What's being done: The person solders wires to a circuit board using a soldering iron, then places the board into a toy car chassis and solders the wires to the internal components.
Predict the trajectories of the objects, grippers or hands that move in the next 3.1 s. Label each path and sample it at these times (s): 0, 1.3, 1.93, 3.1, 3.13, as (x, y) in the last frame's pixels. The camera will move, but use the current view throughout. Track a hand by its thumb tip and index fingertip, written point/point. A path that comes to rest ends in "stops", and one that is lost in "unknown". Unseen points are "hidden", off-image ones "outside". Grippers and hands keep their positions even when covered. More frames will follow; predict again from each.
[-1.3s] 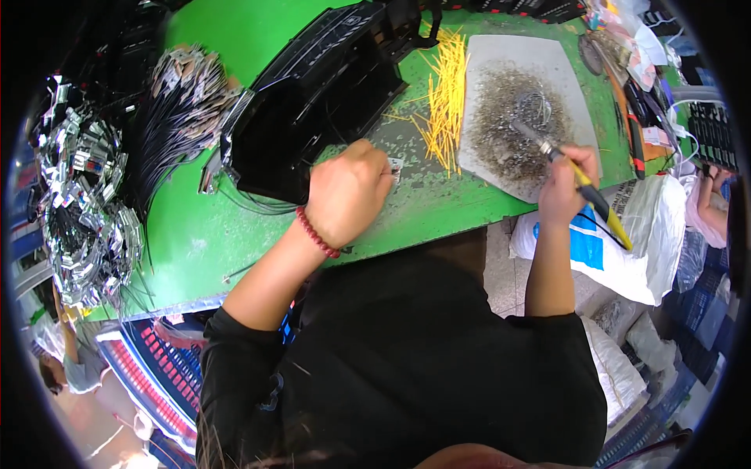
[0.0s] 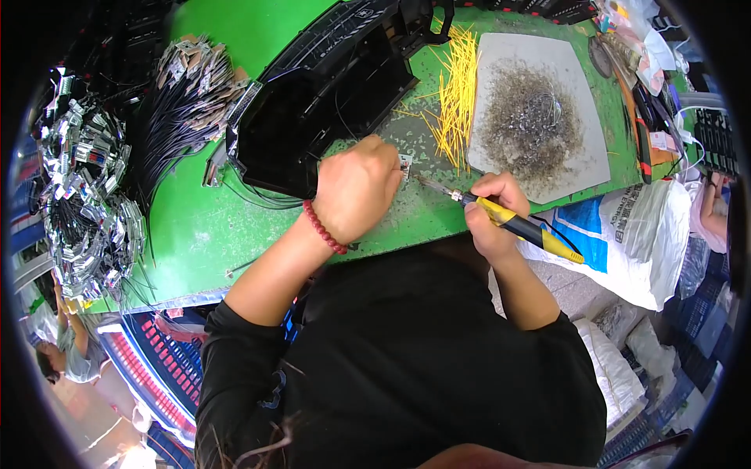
yellow and black soldering iron: (507, 218) (512, 213) (497, 218) (520, 184) (524, 186)
small circuit board with wires: (405, 165) (405, 165) (406, 160) (465, 138) (472, 137)
left hand: (393, 171)/(387, 170) (395, 169)/(388, 170) (394, 166)/(387, 165) (282, 165)/(297, 149) (285, 140)/(305, 124)
right hand: (465, 204)/(477, 194) (468, 197)/(480, 191) (458, 190)/(461, 162) (480, 144)/(513, 119) (486, 144)/(521, 120)

